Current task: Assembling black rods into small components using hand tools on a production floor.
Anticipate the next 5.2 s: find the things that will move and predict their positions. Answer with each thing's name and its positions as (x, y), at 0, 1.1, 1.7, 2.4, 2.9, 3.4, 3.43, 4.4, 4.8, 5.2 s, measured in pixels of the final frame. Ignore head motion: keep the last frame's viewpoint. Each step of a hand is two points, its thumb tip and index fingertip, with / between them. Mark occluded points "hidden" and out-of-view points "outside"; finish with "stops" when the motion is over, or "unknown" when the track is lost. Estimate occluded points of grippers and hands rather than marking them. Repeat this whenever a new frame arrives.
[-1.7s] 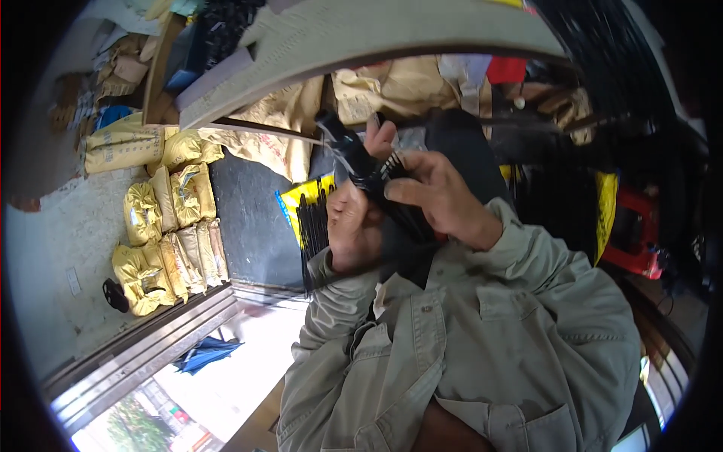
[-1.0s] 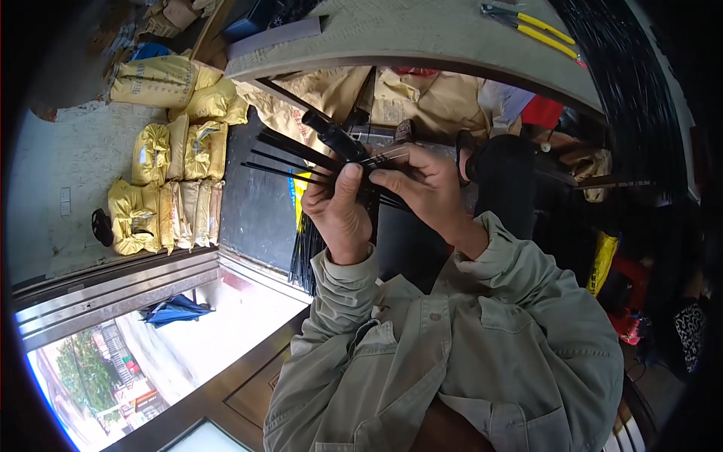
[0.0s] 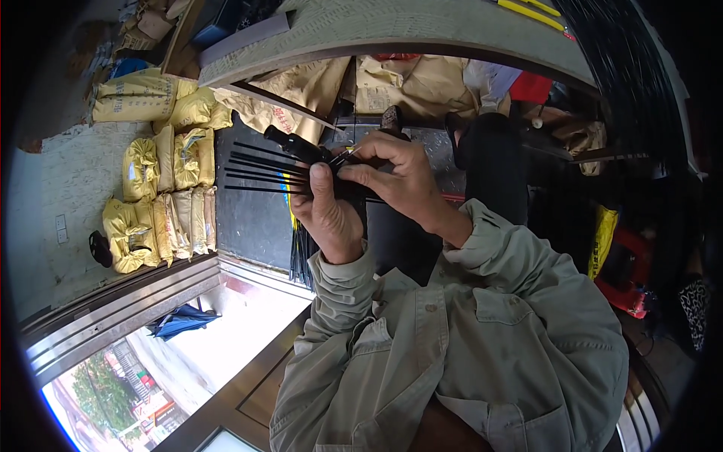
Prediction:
bundle of black umbrella ribs with hub: (333, 177) (321, 187) (329, 205) (376, 148) (375, 183) (391, 183) (391, 183) (403, 232) (395, 229) (393, 203)
yellow-handled end-cutting pliers: (525, 8) (525, 8) (525, 8) outside (451, 151) (446, 191) (447, 191) (489, 242) (482, 234) (466, 189)
left hand: (314, 168)/(315, 153) (304, 195)/(325, 159) (328, 219)/(351, 178) (407, 159)/(397, 145) (410, 192)/(393, 177) (411, 195)/(397, 179) (411, 195)/(397, 179) (434, 266)/(448, 214) (428, 263)/(442, 208) (440, 234)/(426, 176)
right hand: (346, 175)/(354, 167) (347, 199)/(357, 187) (359, 206)/(362, 169) (514, 6)/(526, 4) (493, 122)/(484, 101) (491, 145)/(491, 148) (493, 147)/(492, 149) (537, 282)/(511, 241) (536, 240)/(511, 190) (511, 193)/(498, 169)

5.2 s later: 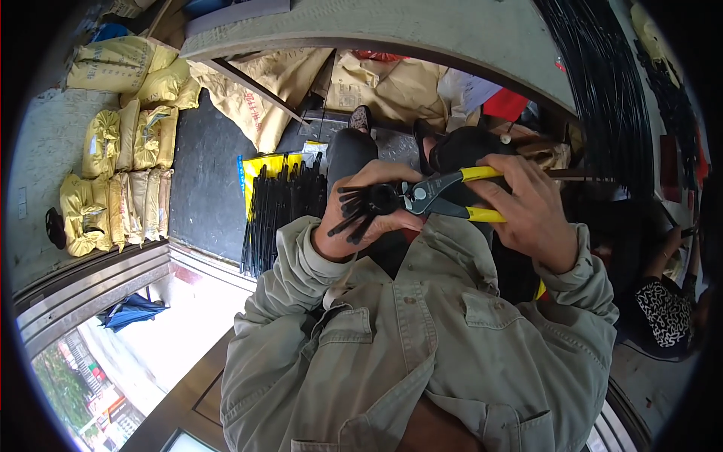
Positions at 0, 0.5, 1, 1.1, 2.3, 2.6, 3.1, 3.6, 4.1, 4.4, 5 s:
bundle of black umbrella ribs with hub: (377, 200) (330, 201) (311, 193) (313, 190) (318, 186) (315, 183) (315, 186) (321, 182) (324, 178) (333, 173) (335, 133)
yellow-handled end-cutting pliers: (458, 193) (442, 158) (457, 135) (451, 135) (428, 170) (420, 170) (414, 182) (421, 186) (418, 173) (406, 174) (373, 195)
left hand: (421, 235)/(414, 177) (387, 221)/(357, 137) (360, 182)/(320, 135) (359, 179)/(320, 133) (363, 181)/(345, 119) (364, 181)/(352, 126) (368, 197)/(358, 140) (370, 218)/(369, 157) (375, 198)/(368, 159) (347, 177)/(364, 149) (299, 126)/(365, 131)
right hand: (489, 202)/(480, 179) (410, 217)/(408, 190) (357, 198)/(369, 175) (360, 197)/(371, 178) (442, 183)/(432, 160) (434, 179)/(424, 159) (440, 201)/(430, 181) (445, 237)/(441, 173) (459, 191)/(440, 165) (445, 189)/(429, 166) (422, 220)/(409, 253)

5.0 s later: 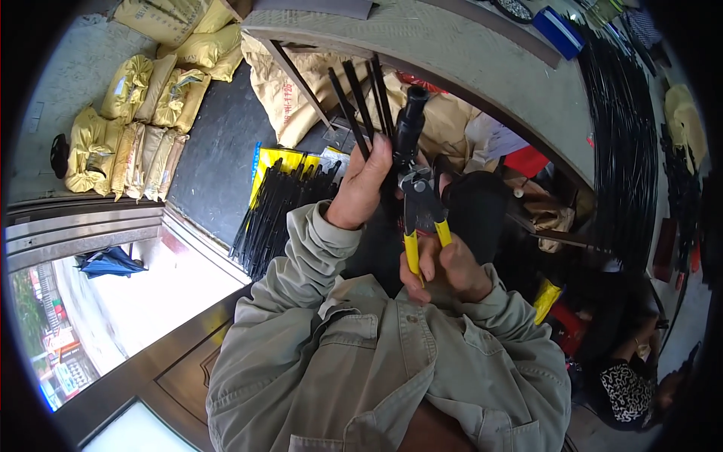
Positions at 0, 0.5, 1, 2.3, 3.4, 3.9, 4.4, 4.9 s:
bundle of black umbrella ribs with hub: (393, 153) (365, 172) (366, 165) (347, 128) (408, 220) (377, 191) (377, 191) (372, 203)
yellow-handled end-cutting pliers: (424, 220) (439, 196) (431, 188) (524, 6) (530, 196) (482, 163) (465, 199) (456, 199)
left hand: (368, 136)/(416, 157) (334, 158)/(388, 160) (338, 146)/(386, 146) (338, 132)/(381, 136) (420, 238)/(436, 202) (371, 192)/(405, 172) (372, 200)/(413, 176) (378, 212)/(408, 178)
right hand: (450, 252)/(427, 279) (456, 230)/(455, 216) (437, 208)/(444, 194) (497, 28)/(496, 36) (445, 227)/(443, 215) (439, 196)/(441, 179) (498, 200)/(501, 181) (500, 212)/(498, 189)

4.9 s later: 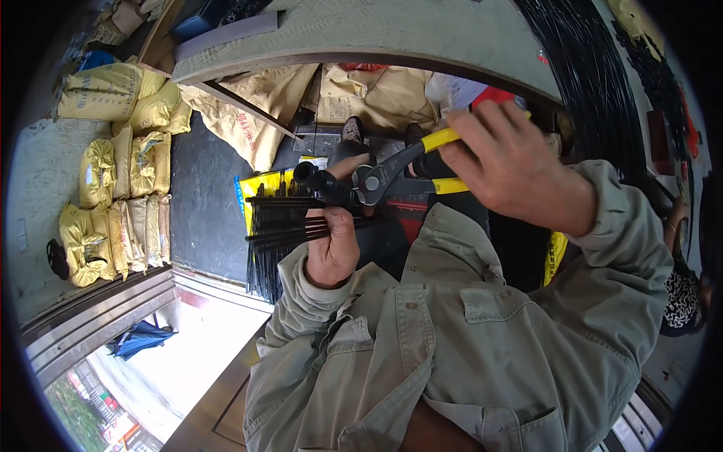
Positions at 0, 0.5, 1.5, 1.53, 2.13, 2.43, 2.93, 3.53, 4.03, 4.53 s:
bundle of black umbrella ribs with hub: (330, 201) (327, 218) (314, 168) (320, 167) (392, 164) (400, 152) (362, 142) (329, 150) (341, 93) (431, 108)
yellow-handled end-cutting pliers: (416, 166) (436, 201) (480, 34) stops
small black plastic notched cap: hidden hidden hidden hidden hidden hidden hidden hidden (333, 53) (432, 74)
left hand: (331, 209)/(362, 164) (310, 231)/(364, 188) (190, 196)/(218, 165) (183, 194)/(209, 163) (392, 167)/(378, 134) (388, 159)/(382, 146) (375, 153)/(364, 119) (354, 151)/(354, 133) (369, 99)/(349, 75) (449, 112)/(432, 89)
right hand: (467, 163)/(456, 141) (480, 215)/(458, 203) (400, 206)/(388, 179) (387, 229)/(376, 201) (369, 195)/(370, 190) (404, 166)/(390, 135) (380, 149)/(379, 132) (245, 5)/(238, 1) (346, 61)/(334, 41) (452, 82)/(440, 60)

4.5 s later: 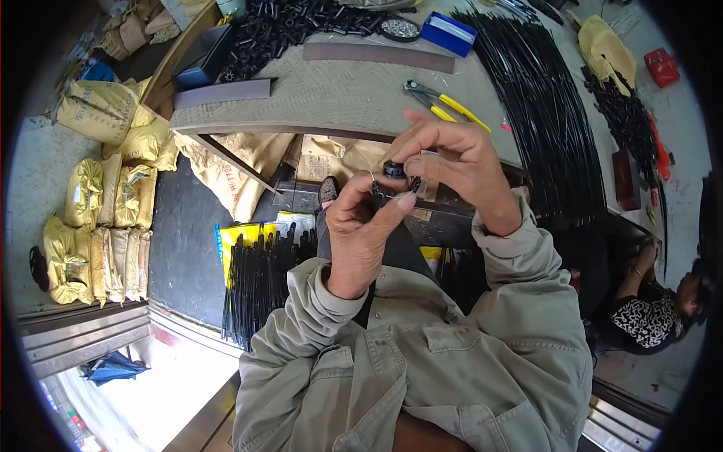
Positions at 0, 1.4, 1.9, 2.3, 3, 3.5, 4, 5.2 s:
bundle of black umbrella ribs with hub: (393, 197) (354, 230) (339, 242) (330, 259) (325, 234) (318, 267) (333, 274) (331, 262)
yellow-handled end-cutting pliers: (445, 106) (445, 106) (445, 106) (445, 106) (445, 106) (445, 106) (445, 106) (378, 195)
small black plastic notched cap: (394, 171) (346, 207) (340, 234) (334, 256) (323, 228) (304, 269) (330, 270) (327, 256)
left hand: (408, 200)/(395, 180) (346, 224)/(336, 198) (332, 243)/(334, 223) (328, 270)/(332, 247) (326, 245)/(315, 222) (322, 276)/(311, 237) (354, 289)/(350, 261) (322, 272)/(344, 257)
right hand: (410, 178)/(403, 156) (363, 234)/(359, 208) (345, 259)/(354, 234) (344, 271)/(347, 247) (330, 241)/(335, 215) (338, 261)/(331, 247) (349, 268)/(338, 259) (367, 257)/(363, 241)

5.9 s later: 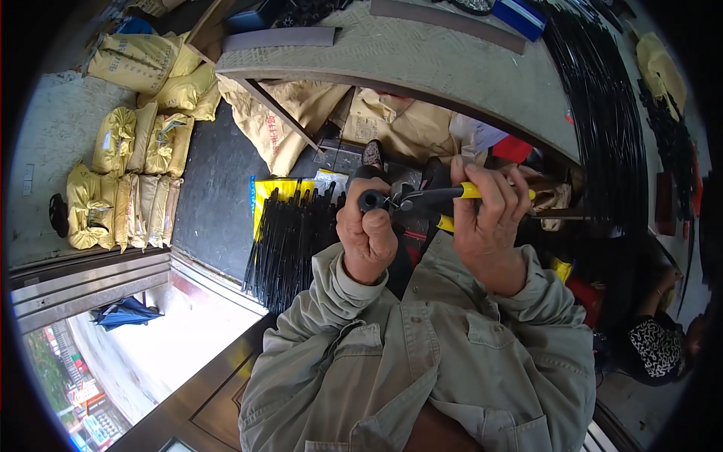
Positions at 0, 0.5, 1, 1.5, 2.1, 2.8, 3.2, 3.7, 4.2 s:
bundle of black umbrella ribs with hub: (376, 206) (394, 245) (396, 236) (398, 230) (372, 200) (375, 175) (359, 165) (399, 217) (421, 234)
yellow-handled end-cutting pliers: (452, 203) (465, 250) (457, 233) (458, 221) (471, 82) outside (477, 3) (493, 159) (519, 217)
small black plastic notched cap: (371, 201) (386, 242) (390, 235) (393, 228) (369, 196) (372, 174) (356, 163) (398, 213) (420, 230)
left hand: (372, 213)/(383, 190) (409, 292)/(430, 225) (427, 274)/(424, 203) (428, 257)/(421, 201) (358, 202)/(384, 166) (366, 173)/(397, 161) (336, 161)/(381, 153) (388, 222)/(422, 186) (415, 243)/(438, 214)
right hand: (457, 189)/(467, 178) (500, 293)/(470, 249) (488, 254)/(480, 210) (485, 228)/(478, 203) (463, 115)/(455, 119) (474, 8)/(481, 3) (460, 37)/(457, 46) (427, 188)/(433, 179) (439, 230)/(445, 215)

